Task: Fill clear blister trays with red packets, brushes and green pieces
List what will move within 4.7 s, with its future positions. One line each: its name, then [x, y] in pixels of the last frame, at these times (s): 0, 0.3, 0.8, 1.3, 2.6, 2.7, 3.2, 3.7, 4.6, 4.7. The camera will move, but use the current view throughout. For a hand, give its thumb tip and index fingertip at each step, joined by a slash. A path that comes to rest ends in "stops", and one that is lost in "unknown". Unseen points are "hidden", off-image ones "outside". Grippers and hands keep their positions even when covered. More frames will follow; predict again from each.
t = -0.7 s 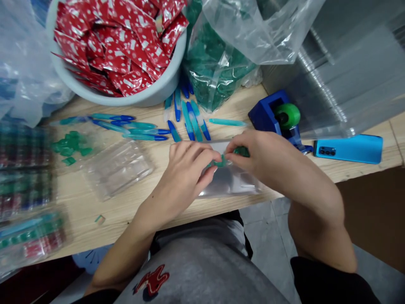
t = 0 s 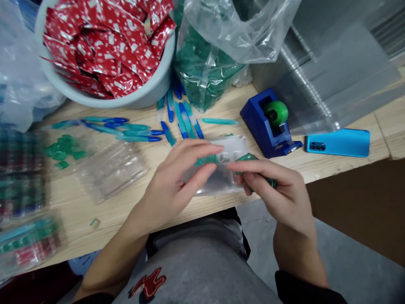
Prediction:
handful of green pieces: [254, 167] [249, 183] [256, 186] [226, 197] [264, 198] [259, 199] [251, 177] [248, 161] [242, 171] [244, 173]
left hand: [215, 165]/[226, 147] [229, 189]/[241, 167] [220, 190]/[231, 185] [189, 197]/[189, 202] [218, 191]/[223, 193] [222, 192]/[222, 193] [218, 173]/[222, 174] [210, 151]/[213, 151] [216, 170]/[224, 171] [230, 179]/[236, 168]
right hand: [244, 172]/[226, 163] [229, 188]/[234, 160] [227, 185]/[230, 169] [209, 193]/[202, 195] [226, 197]/[227, 167] [223, 203]/[221, 178] [223, 182]/[225, 171] [228, 158]/[224, 153] [264, 130]/[216, 143] [265, 135]/[215, 144]

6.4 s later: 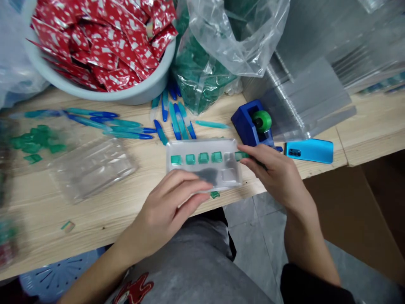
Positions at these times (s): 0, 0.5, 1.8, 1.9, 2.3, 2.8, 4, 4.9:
clear blister tray: [204, 164] [204, 164] [204, 164] [204, 164] [204, 164] [204, 165] [158, 142] [153, 131]
handful of green pieces: [254, 158] [253, 158] [111, 213] [116, 208] [171, 240] [264, 210] [246, 181] hidden
left hand: [208, 196]/[215, 192] [214, 200]/[221, 191] [106, 178]/[111, 183] [105, 177]/[110, 184] [171, 199]/[176, 197] [193, 185]/[189, 198] [158, 184]/[167, 188] [157, 156]/[162, 152]
right hand: [240, 160]/[232, 149] [234, 156]/[229, 145] [93, 209]/[110, 205] [93, 220]/[109, 207] [145, 260]/[151, 238] [255, 209]/[249, 197] [236, 182]/[233, 160] [216, 157]/[206, 154]

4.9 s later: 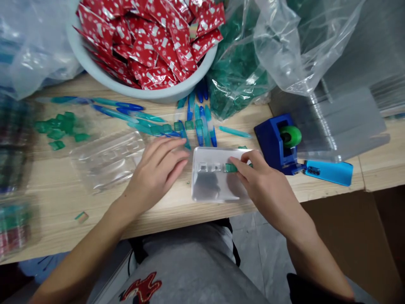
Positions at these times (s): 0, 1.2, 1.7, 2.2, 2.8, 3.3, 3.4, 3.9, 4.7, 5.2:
handful of green pieces: hidden [257, 189] [273, 180] [272, 181] [267, 200] [273, 199] [269, 199] [259, 204] [247, 211] [255, 216]
small green square piece: hidden [248, 183] [215, 164] [218, 170] [228, 181] [239, 180] [240, 179] [224, 181] [227, 188] [233, 193]
left hand: [185, 162]/[191, 159] [238, 179]/[245, 179] [209, 161]/[217, 161] [215, 170]/[221, 168] [224, 176]/[223, 178] [231, 176]/[230, 177] [230, 178]/[233, 180] [218, 178]/[219, 176] [220, 193]/[230, 180] [225, 196]/[236, 183]
right hand: [242, 170]/[230, 164] [253, 188]/[252, 181] [265, 174]/[261, 165] [265, 176]/[260, 169] [247, 187]/[245, 191] [254, 190]/[246, 176] [246, 187]/[237, 181] [250, 188]/[242, 178] [234, 195]/[225, 200] [244, 198]/[236, 198]

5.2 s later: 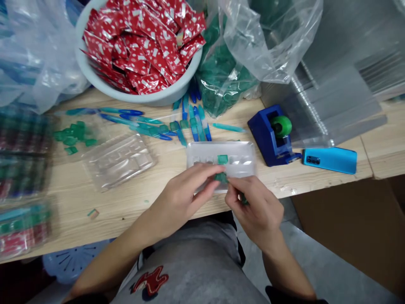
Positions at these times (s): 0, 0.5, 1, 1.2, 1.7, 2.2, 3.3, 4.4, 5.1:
handful of green pieces: [243, 198] [254, 193] [265, 187] [269, 185] [241, 183] [222, 181] [197, 185] [200, 157] [197, 158]
small green square piece: [221, 178] [215, 167] [210, 158] [212, 161] [211, 160] stops
left hand: [214, 182]/[224, 169] [205, 185]/[224, 178] [209, 164]/[216, 152] [211, 165]/[218, 159] [235, 188]/[240, 179] [215, 185]/[225, 173] [193, 186]/[196, 184] [195, 159]/[200, 153] [198, 163]/[204, 154]
right hand: [233, 183]/[225, 183] [223, 188]/[213, 186] [249, 174]/[244, 169] [254, 173]/[247, 168] [250, 186]/[229, 153] [228, 189]/[222, 162] [201, 186]/[191, 173] [212, 163]/[208, 161] unknown

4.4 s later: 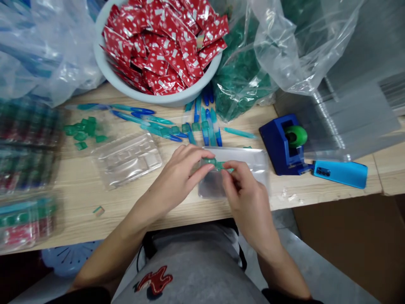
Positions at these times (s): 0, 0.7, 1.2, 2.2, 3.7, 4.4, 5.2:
handful of green pieces: hidden hidden hidden [272, 181] [262, 181] [262, 169] hidden
left hand: [209, 166]/[214, 160] [212, 170]/[219, 161] [172, 155]/[179, 152] [240, 184]/[252, 191] [245, 185]/[256, 170] [199, 162]/[207, 159] [170, 189]/[176, 186]

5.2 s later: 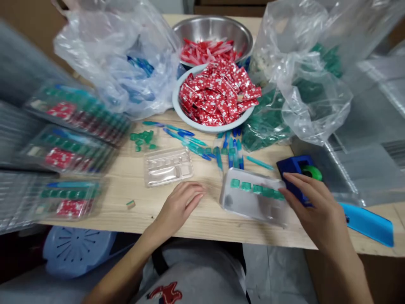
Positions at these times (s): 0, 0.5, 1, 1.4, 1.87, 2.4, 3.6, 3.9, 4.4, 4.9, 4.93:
clear blister tray: [256, 195] [256, 195] [254, 195] [255, 196] [254, 174] [222, 155] [228, 156] stops
handful of green pieces: hidden hidden hidden hidden hidden hidden hidden [307, 155] [270, 183] [258, 195] [256, 195]
left hand: [203, 196]/[206, 195] [200, 201]/[209, 198] [250, 213]/[248, 216] [261, 223]/[257, 228] [247, 202]/[248, 197] [197, 166]/[199, 165] [197, 174]/[201, 174] [228, 179]/[236, 178] [251, 193]/[256, 187] [247, 196]/[251, 191] [244, 195]/[249, 191]
right hand: [283, 188]/[282, 173] [289, 182]/[287, 179] [288, 218]/[283, 206] [291, 218]/[285, 206] [283, 188]/[283, 166] [241, 163]/[240, 153] [294, 93]/[287, 107] [294, 142]/[303, 140] [269, 188]/[271, 183] [252, 204]/[260, 199] [249, 203]/[258, 199]

